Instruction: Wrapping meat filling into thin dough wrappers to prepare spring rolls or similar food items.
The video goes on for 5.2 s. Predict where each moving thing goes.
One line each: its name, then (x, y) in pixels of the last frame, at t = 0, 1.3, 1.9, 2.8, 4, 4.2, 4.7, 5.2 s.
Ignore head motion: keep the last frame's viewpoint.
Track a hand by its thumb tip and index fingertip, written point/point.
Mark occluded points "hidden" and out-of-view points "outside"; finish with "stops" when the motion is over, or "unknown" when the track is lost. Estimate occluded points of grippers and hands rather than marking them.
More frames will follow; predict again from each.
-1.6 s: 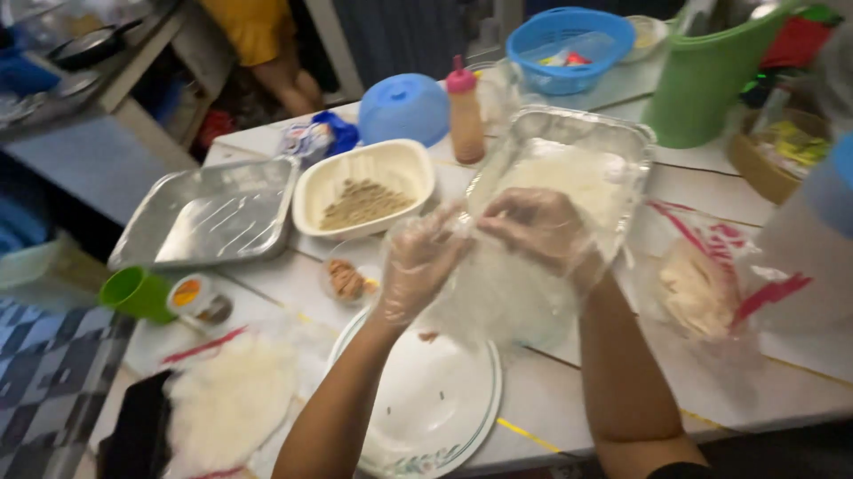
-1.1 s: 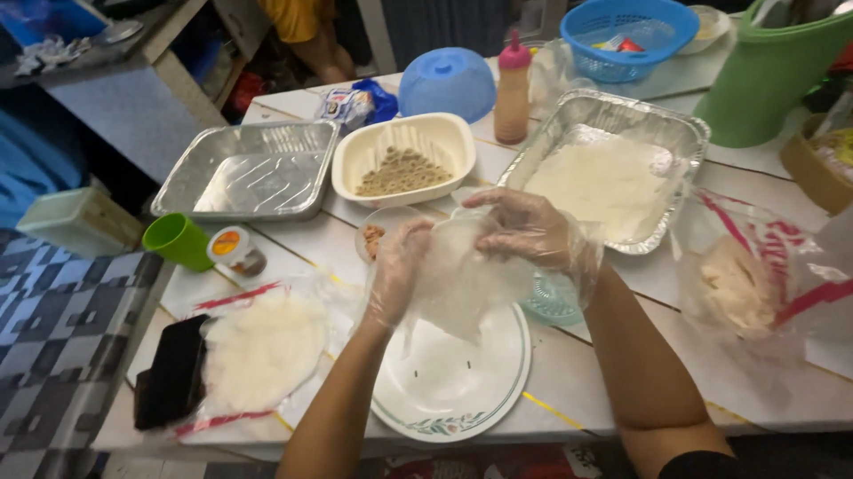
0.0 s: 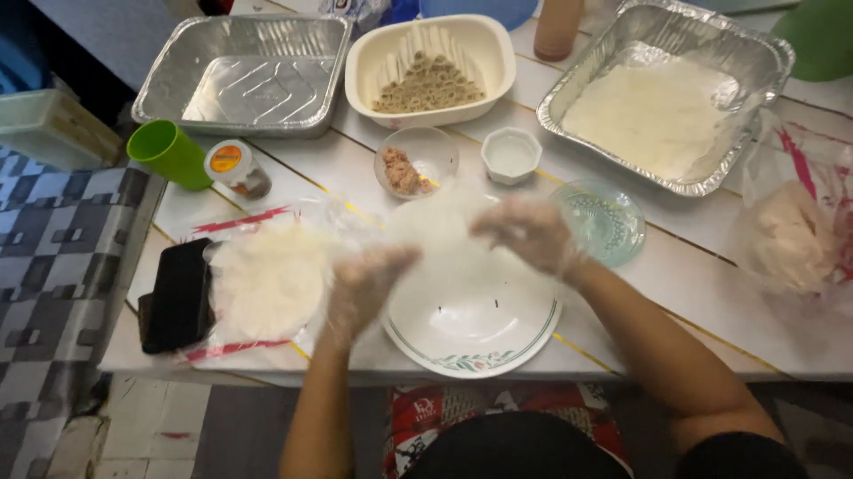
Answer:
thin white spring roll wrapper: (450, 255) (470, 293) (469, 292) (466, 273) stops
small portion of pink meat filling: hidden (536, 204) (539, 206) (488, 265) (469, 298) (469, 299) (469, 301) (463, 304)
left hand: (404, 263)/(409, 252) (478, 238)/(479, 229) (471, 233)/(476, 228) (434, 318)/(434, 308) (468, 311)/(458, 305) (463, 311)/(455, 305) (464, 309)/(459, 298) (465, 311)/(464, 302)
right hand: (483, 229)/(475, 224) (533, 209)/(532, 200) (537, 212)/(537, 200) (489, 268)/(485, 259) (474, 310)/(469, 301) (469, 304)/(463, 294) (473, 308)/(467, 299) (475, 309)/(468, 301)

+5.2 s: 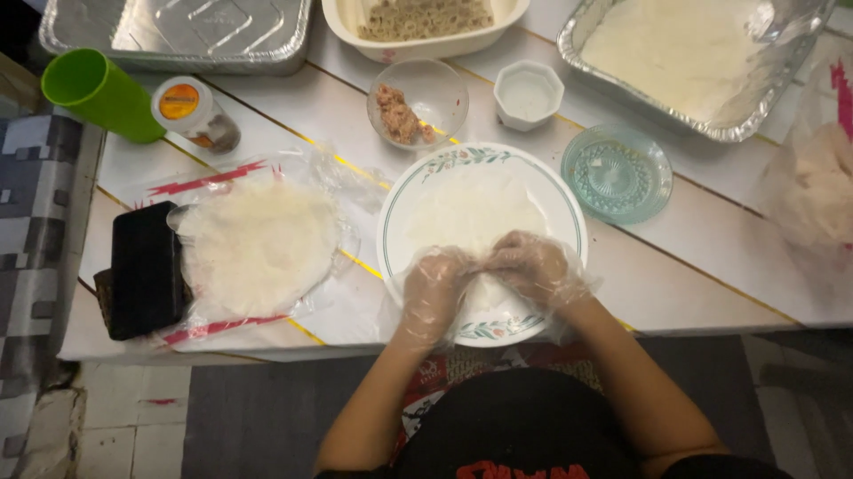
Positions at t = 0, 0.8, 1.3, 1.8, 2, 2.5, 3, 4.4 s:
small portion of pink meat filling: (477, 267) (469, 270) (455, 272) (468, 270) (480, 266) stops
left hand: (477, 273)/(475, 264) (369, 217)/(365, 207) (391, 228)/(389, 222) (457, 274)/(451, 268) (477, 278)/(471, 269) (478, 278)/(479, 267) (491, 276)/(499, 267) (470, 268)/(472, 259)
right hand: (491, 272)/(484, 264) (428, 113)/(431, 104) (454, 269)/(449, 256) (470, 271)/(465, 263) (503, 250)/(491, 245) (481, 279)/(477, 263) (507, 267)/(502, 257) (486, 267)/(482, 261)

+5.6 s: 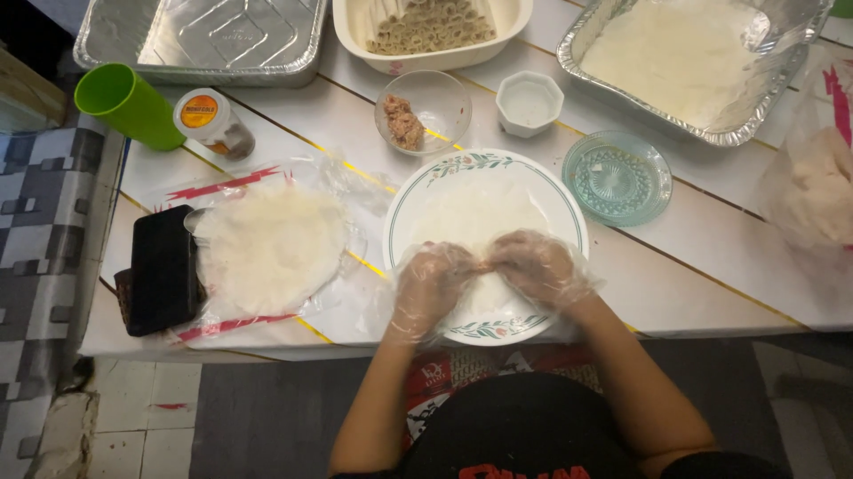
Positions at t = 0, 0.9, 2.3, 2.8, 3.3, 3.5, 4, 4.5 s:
thin white spring roll wrapper: (480, 232) (480, 232) (486, 244) (495, 238) (491, 246) (492, 250) (492, 242) (518, 256)
left hand: (472, 276)/(473, 267) (473, 277)/(472, 265) (454, 266)/(461, 250) (461, 253)/(461, 232) (432, 263)/(450, 241) (454, 279)/(471, 263) (454, 268)/(457, 270) (548, 229)/(571, 196)
right hand: (494, 268)/(488, 261) (495, 266)/(490, 254) (477, 251)/(487, 238) (483, 270)/(475, 248) (596, 110)/(547, 100) (521, 164)/(508, 132) (493, 282)/(460, 265) (558, 288)/(541, 280)

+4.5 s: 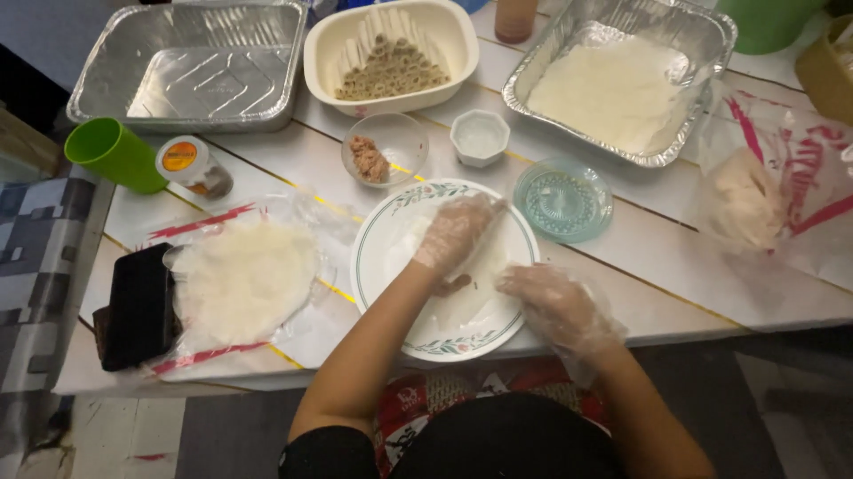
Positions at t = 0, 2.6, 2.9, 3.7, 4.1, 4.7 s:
thin white spring roll wrapper: (469, 270) (454, 269) (447, 266) (447, 267) (444, 260) (441, 252)
left hand: (492, 243)/(510, 213) (420, 268)/(430, 246) (433, 286)/(447, 281) (411, 291)/(424, 268) (434, 311)/(442, 306) (426, 276)/(423, 274)
right hand: (513, 300)/(496, 293) (489, 191)/(460, 201) (536, 106)/(501, 101) (480, 275)/(461, 268) (486, 288)/(466, 288) (469, 280)/(459, 267)

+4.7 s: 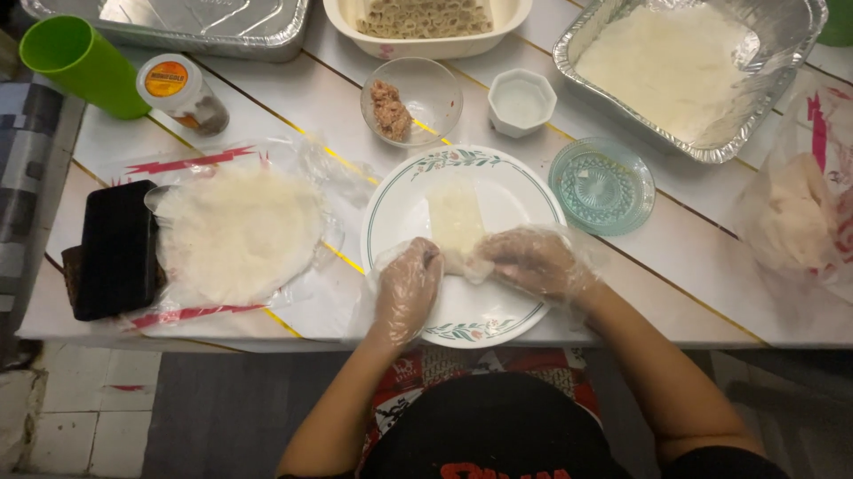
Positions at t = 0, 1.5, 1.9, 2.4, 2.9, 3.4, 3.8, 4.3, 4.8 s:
thin white spring roll wrapper: (458, 234) (460, 228) (459, 217) (455, 223) (456, 218) (453, 212) (454, 208) (453, 207) (454, 199)
left hand: (439, 259)/(436, 256) (462, 272)/(463, 261) (455, 249)/(450, 248) (449, 262)/(451, 261) (443, 240)/(435, 227) (438, 230)/(430, 232) (440, 232)/(437, 237) (443, 238)/(446, 239) (441, 223)/(448, 225)
right hand: (487, 271)/(478, 254) (477, 250)/(480, 240) (470, 257)/(469, 249) (469, 254)/(468, 245) (463, 241)/(470, 242) (459, 234)/(461, 231) (455, 230)/(461, 226) (453, 225)/(460, 209) (461, 216)/(457, 210)

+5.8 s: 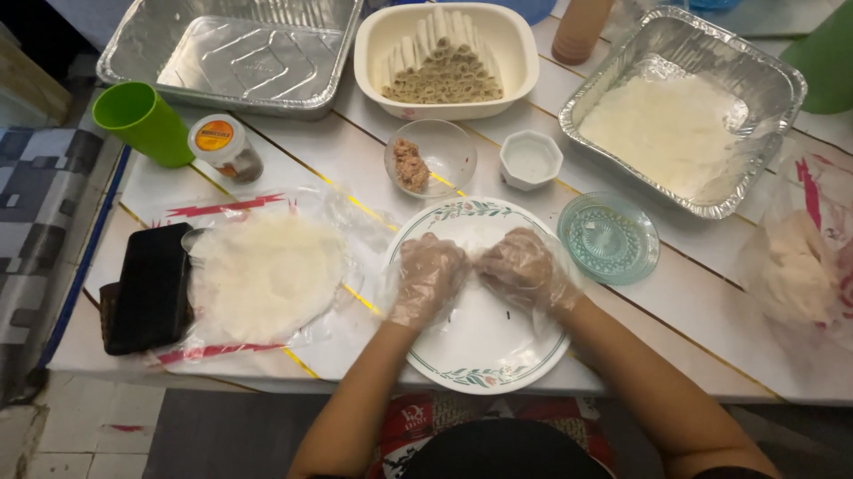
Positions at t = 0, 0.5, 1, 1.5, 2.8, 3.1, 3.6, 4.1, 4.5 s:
left hand: (418, 246)/(416, 251) (453, 270)/(447, 270) (462, 268)/(466, 258) (470, 275)/(472, 257) (478, 279)/(463, 246) (477, 276)/(467, 259) (483, 280)/(458, 252) (481, 284)/(471, 262) (482, 274)/(465, 253)
right hand: (494, 289)/(477, 257) (474, 266)/(478, 263) (475, 266)/(470, 254) (492, 263)/(487, 246) (479, 276)/(484, 238) (500, 261)/(504, 256) (488, 270)/(485, 249) (485, 273)/(481, 249) (492, 269)/(490, 251)

